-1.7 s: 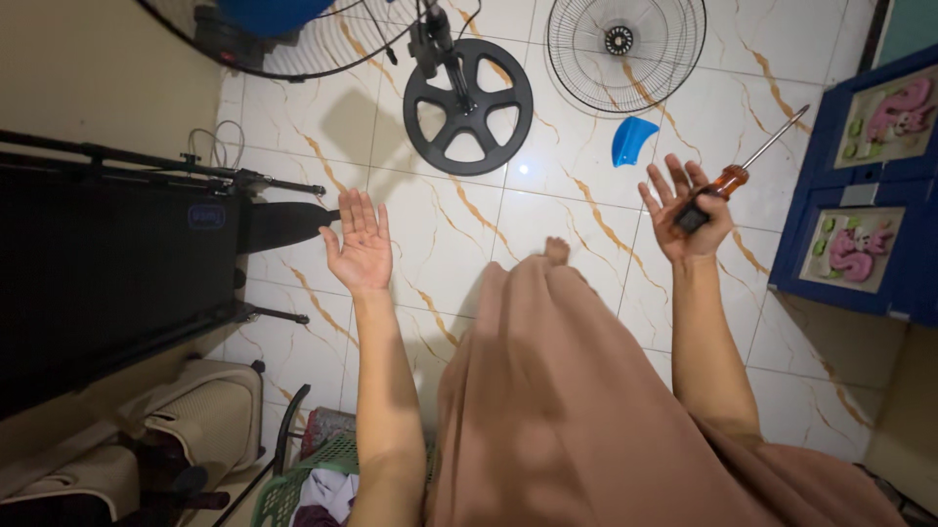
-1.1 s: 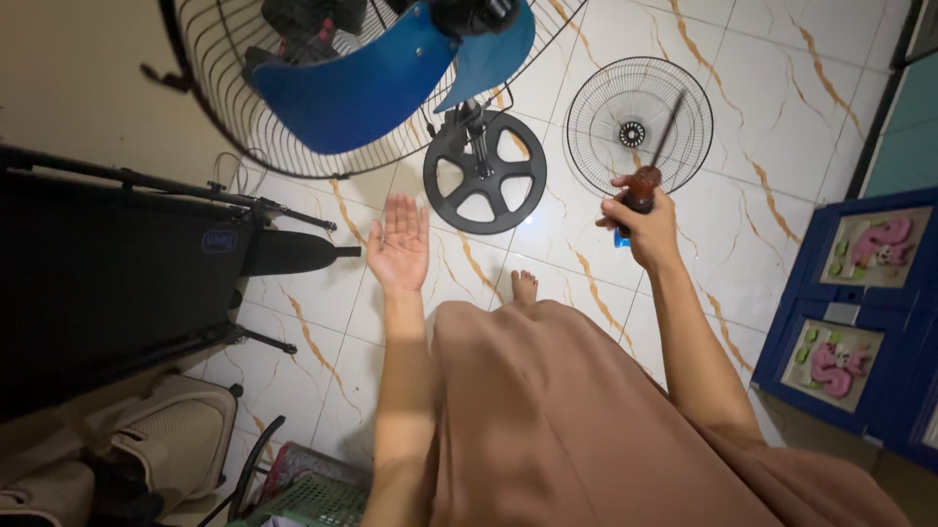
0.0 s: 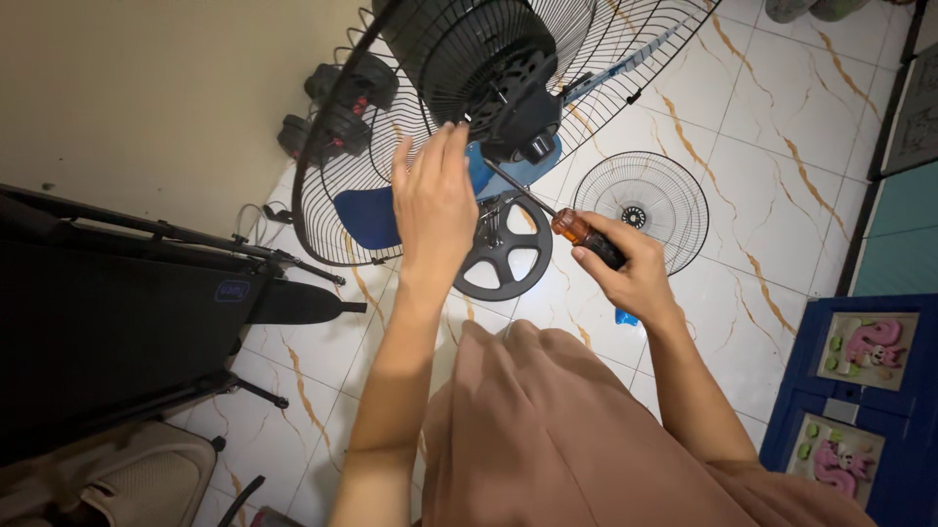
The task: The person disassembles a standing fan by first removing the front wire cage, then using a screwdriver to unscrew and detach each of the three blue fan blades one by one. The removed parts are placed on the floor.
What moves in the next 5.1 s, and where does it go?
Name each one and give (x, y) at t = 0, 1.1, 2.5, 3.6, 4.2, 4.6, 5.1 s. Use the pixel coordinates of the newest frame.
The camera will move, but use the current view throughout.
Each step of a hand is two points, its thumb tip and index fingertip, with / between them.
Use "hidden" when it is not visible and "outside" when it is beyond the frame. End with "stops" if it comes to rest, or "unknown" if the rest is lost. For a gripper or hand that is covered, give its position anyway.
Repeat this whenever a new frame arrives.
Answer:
screwdriver with orange and black handle: (564, 222) (564, 216) (636, 188) (639, 177) (643, 174) (646, 165) (629, 168)
fan rotor with blue blades and black hub: (513, 139) (524, 126) (540, 123) (539, 131) (539, 130) (535, 126) (529, 121)
left hand: (461, 157)/(459, 126) (470, 160)/(478, 148) (534, 137)/(530, 128) (529, 145)/(528, 135) (529, 148)/(529, 134) (519, 152)/(518, 128) (453, 150)/(496, 99)
right hand: (578, 252)/(581, 218) (571, 250)/(584, 212) (656, 221)/(661, 193) (657, 213)/(669, 183) (648, 214)/(676, 177) (651, 213)/(691, 160) (645, 218)/(649, 169)

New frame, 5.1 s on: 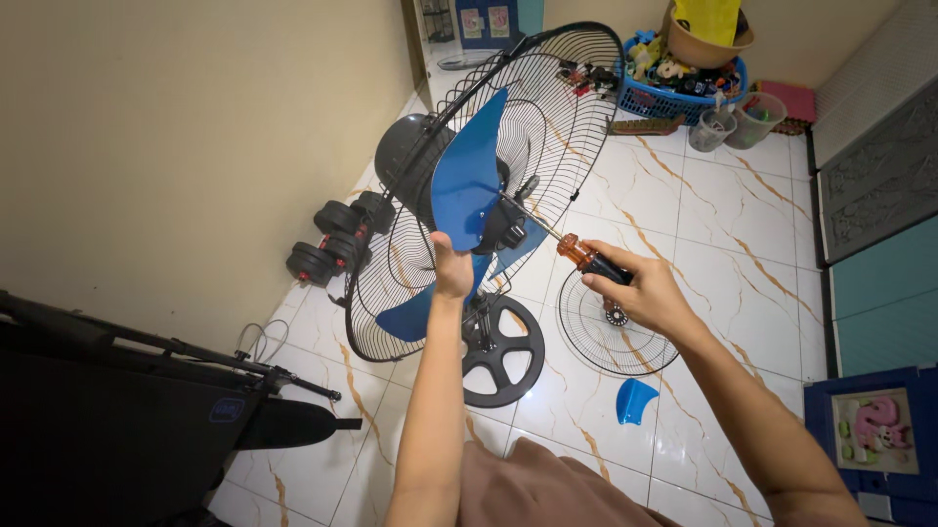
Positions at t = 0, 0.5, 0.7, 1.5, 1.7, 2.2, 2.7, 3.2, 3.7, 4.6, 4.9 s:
screwdriver with orange and black handle: (569, 246) (572, 252) (568, 254) (570, 248) (571, 248) (571, 246) (570, 252) (565, 257) (589, 241) (519, 174) (509, 175)
left hand: (429, 238)/(462, 201) (414, 231)/(450, 200) (415, 228)/(449, 197) (417, 215)/(450, 185) (417, 215)/(450, 184) (416, 215)/(448, 187) (418, 216)/(450, 187) (415, 216)/(449, 187) (431, 239)/(458, 210) (462, 218)/(467, 213) (464, 221)/(470, 216)
right hand: (586, 284)/(584, 247) (582, 290)/(590, 262) (600, 261)/(574, 259) (602, 274)/(584, 251) (588, 286)/(586, 252) (606, 266)/(587, 243) (572, 289)/(586, 249) (576, 289)/(588, 256) (579, 276)/(583, 250) (491, 199)/(512, 186) (497, 201)/(516, 181)

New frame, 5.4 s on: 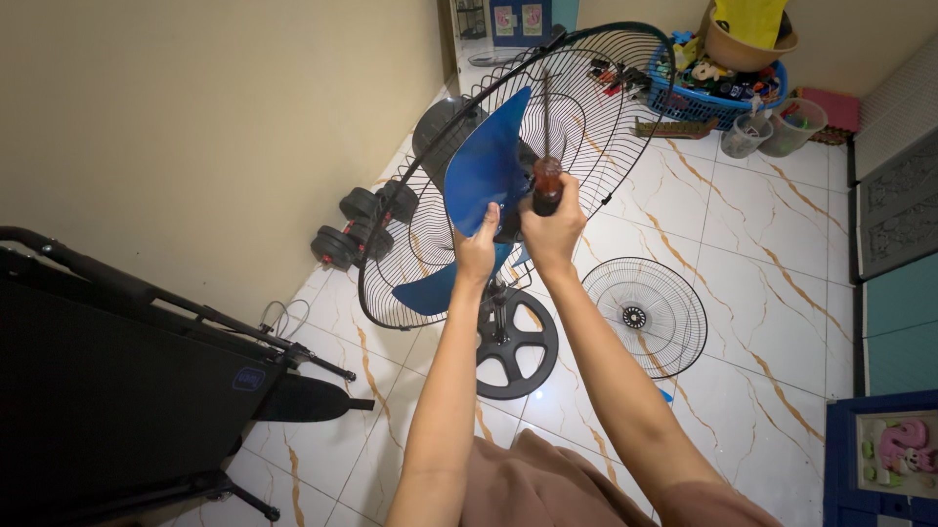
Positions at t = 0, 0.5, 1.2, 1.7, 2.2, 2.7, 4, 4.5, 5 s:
screwdriver with orange and black handle: (547, 168) (583, 171) (620, 228) (638, 237) (582, 246) (574, 250) (566, 259) (575, 253) (577, 249)
left hand: (493, 206)/(495, 200) (488, 209)/(490, 205) (476, 210)/(481, 202) (468, 206)/(477, 197) (476, 193)/(478, 202) (490, 195)/(491, 214) (488, 189)/(497, 201) stops
right hand: (529, 193)/(549, 174) (539, 194)/(556, 185) (588, 237)/(607, 223) (614, 253)/(633, 233) (597, 277)/(609, 247) (586, 281)/(596, 251) (588, 281)/(576, 263) (581, 292)/(591, 246) (589, 281)/(590, 235)

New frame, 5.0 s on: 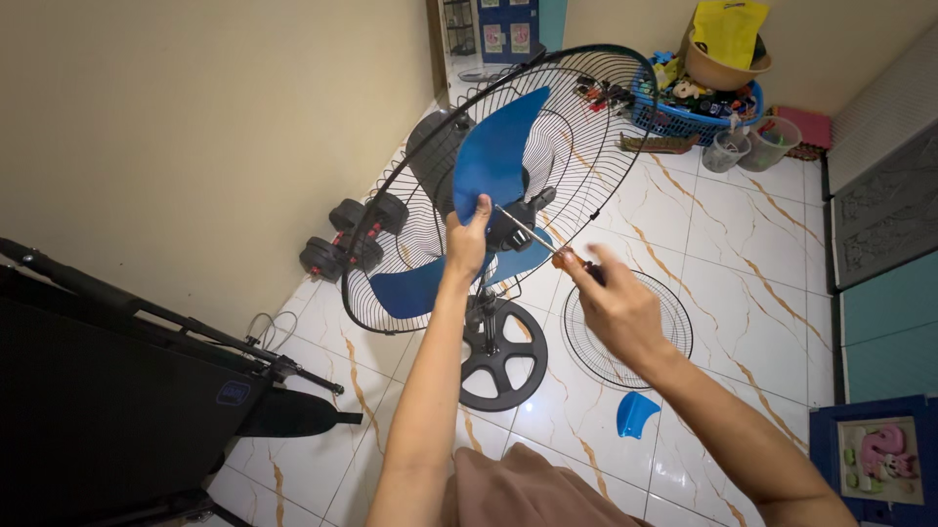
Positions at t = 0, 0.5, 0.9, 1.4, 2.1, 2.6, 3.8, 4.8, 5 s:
screwdriver with orange and black handle: (563, 259) (567, 262) (573, 258) (573, 256) (542, 185) (528, 189) (578, 245) stops
left hand: (485, 197)/(495, 209) (488, 197)/(494, 209) (491, 196)/(499, 203) (492, 194)/(499, 216) (493, 195)/(507, 204) (497, 200)/(510, 209) (478, 221)/(492, 217) (510, 202)/(508, 192) (510, 202)/(506, 192)
right hand: (575, 291)/(575, 245) (582, 294)/(577, 251) (581, 277)/(579, 258) (603, 281)/(585, 256) (509, 208)/(525, 202) (509, 209)/(524, 200) (587, 276)/(583, 255) (584, 280)/(590, 254) (583, 279)/(591, 250)

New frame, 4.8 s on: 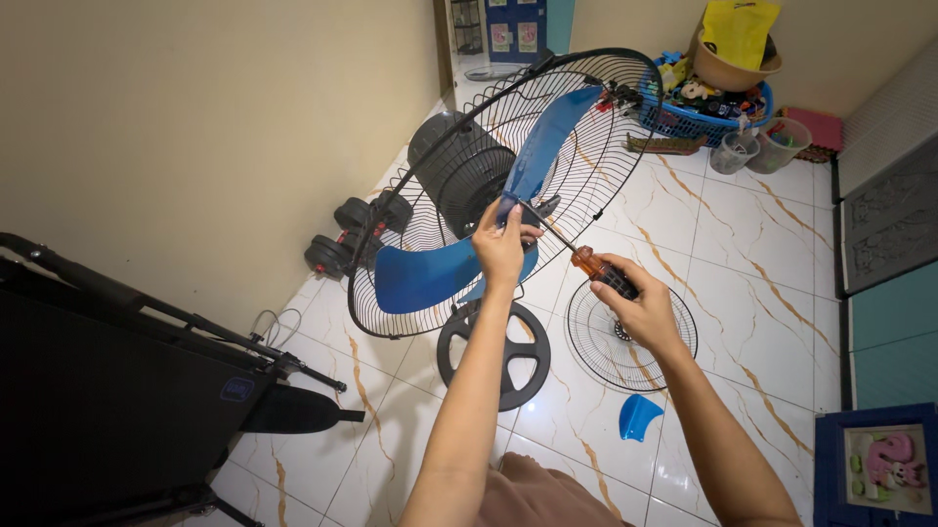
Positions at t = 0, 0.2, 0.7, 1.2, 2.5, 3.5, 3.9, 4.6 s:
screwdriver with orange and black handle: (583, 258) (583, 256) (588, 250) (581, 256) (551, 190) (545, 233) (535, 240) (594, 147)
left hand: (518, 208)/(515, 197) (519, 208)/(514, 197) (519, 204)/(512, 194) (518, 203)/(530, 217) (515, 209)/(522, 221) (487, 224)/(499, 202) (482, 236)/(493, 188) (481, 217)/(496, 192)
right hand: (593, 287)/(599, 260) (592, 287)/(601, 257) (609, 265)/(601, 252) (581, 293)/(600, 247) (520, 201)/(539, 195) (525, 254)/(537, 237) (515, 262)/(526, 245) (546, 163)/(567, 159)

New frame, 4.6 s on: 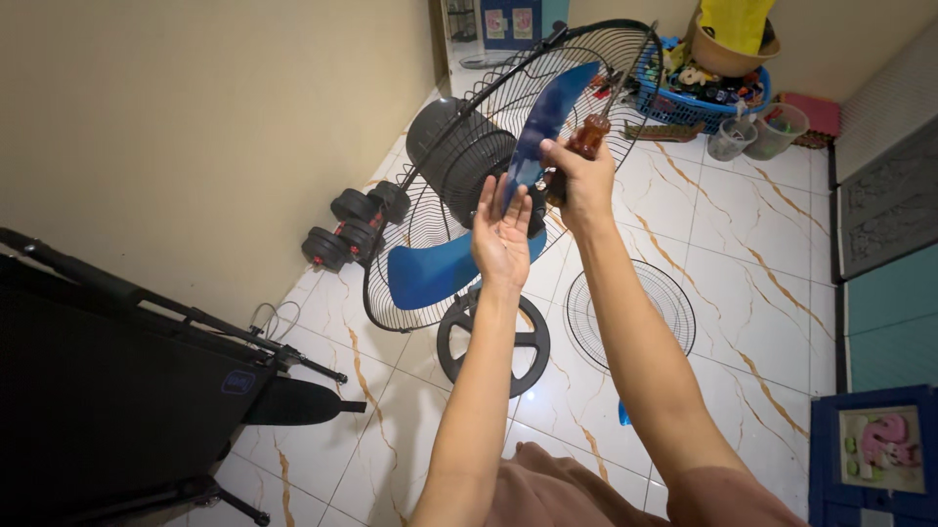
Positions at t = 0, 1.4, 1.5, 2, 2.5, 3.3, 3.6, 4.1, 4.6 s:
screwdriver with orange and black handle: (595, 127) (600, 251) (596, 249) (592, 242) (582, 241) (575, 250) (569, 257) stops
left hand: (480, 204)/(494, 177) (508, 209)/(511, 188) (509, 209)/(511, 187) (510, 211)/(511, 189) (504, 203)/(503, 184) (500, 203)/(512, 225) (495, 206)/(501, 197) (497, 207)/(502, 201) (496, 207)/(507, 206)
right hand: (545, 145)/(567, 140) (609, 279)/(618, 244) (606, 279)/(613, 243) (602, 273)/(609, 237) (604, 261)/(601, 244) (596, 272)/(593, 250) (585, 282)/(582, 252) (572, 293)/(577, 255) (576, 295)/(573, 265)

